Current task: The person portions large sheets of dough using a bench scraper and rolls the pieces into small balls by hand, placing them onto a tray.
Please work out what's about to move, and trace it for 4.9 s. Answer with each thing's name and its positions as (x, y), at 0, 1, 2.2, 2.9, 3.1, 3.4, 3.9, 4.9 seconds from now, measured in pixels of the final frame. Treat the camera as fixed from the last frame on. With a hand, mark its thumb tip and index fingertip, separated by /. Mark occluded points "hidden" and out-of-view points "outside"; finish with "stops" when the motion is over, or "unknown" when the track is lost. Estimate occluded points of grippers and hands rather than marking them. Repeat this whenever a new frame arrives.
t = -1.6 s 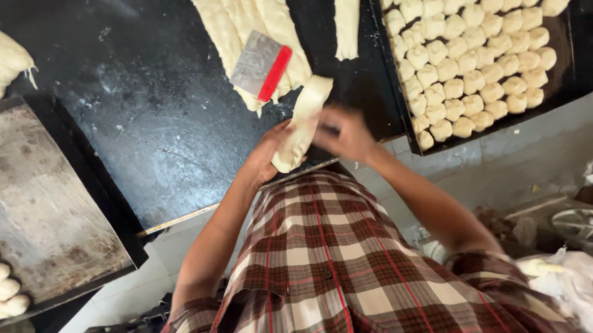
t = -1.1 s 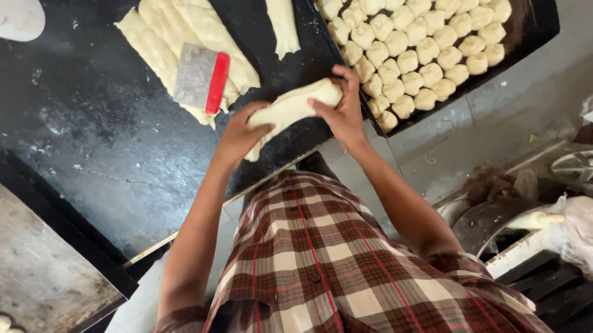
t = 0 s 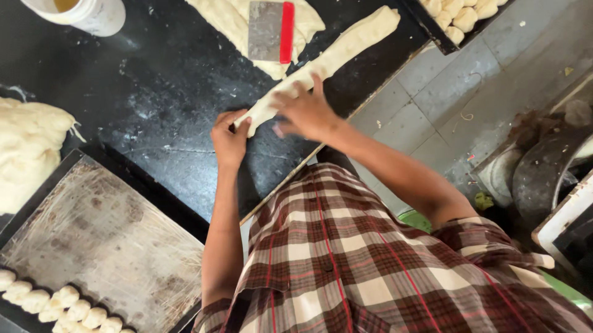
bench scraper with red handle: (271, 31) (275, 53) (360, 44) (236, 13) stops
wide dough strip: (317, 70) (336, 54) hidden hidden hidden hidden hidden hidden
narrow dough strip: outside outside outside outside outside (312, 49) (316, 23) outside
small dough piece: hidden (254, 118) (257, 56) (241, 80) (248, 70) (274, 64) (258, 67) (313, 66)
left hand: (249, 120)/(246, 112) (257, 123)/(251, 114) (249, 65)/(245, 45) (234, 87)/(216, 59) (246, 85)/(232, 55) (277, 72)/(267, 41) (261, 71)/(252, 50) (312, 68)/(313, 42)
right hand: (279, 130)/(274, 102) (279, 68)/(282, 42) (353, 40)/(366, 16) (313, 22)/(311, 18) (310, 40)/(310, 39) (313, 78)/(314, 59) unknown

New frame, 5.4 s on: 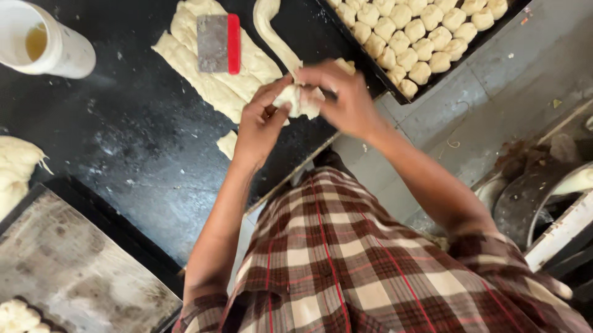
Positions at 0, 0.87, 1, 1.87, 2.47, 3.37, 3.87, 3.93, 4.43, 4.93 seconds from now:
small dough piece: (291, 99) (332, 44) (341, 52) hidden hidden hidden hidden hidden hidden hidden
small dough piece: (312, 98) (312, 98) (312, 98) (312, 98) (278, 94) (243, 112) (282, 95) (280, 87) (340, 91) hidden
left hand: (291, 110)/(292, 82) (324, 59)/(312, 26) (343, 57)/(348, 30) (375, 61)/(346, 12) (232, 97)/(224, 77) (246, 123)/(245, 112) (281, 104)/(274, 94) (272, 94)/(263, 73) (338, 100)/(355, 76) (363, 80)/(351, 24)
right hand: (302, 99)/(299, 76) (340, 80)/(339, 71) (352, 74)/(350, 61) outside (285, 90)/(273, 85) (257, 117)/(254, 103) (294, 89)/(291, 81) (291, 105)/(286, 97) (346, 89)/(347, 54) (535, 25)/(543, 14)

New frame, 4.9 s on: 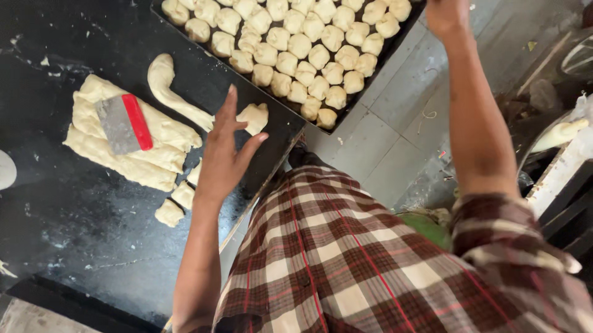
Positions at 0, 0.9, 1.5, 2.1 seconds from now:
small dough piece: (169, 213) (135, 189) (172, 192) (159, 181)
left hand: (263, 137)/(229, 92) (132, 193)/(125, 179) (171, 197)/(168, 179) (149, 201)/(131, 177)
right hand: (446, 7)/outside (188, 163)/(184, 162) (175, 216)/(159, 208) (186, 204)/(172, 203)

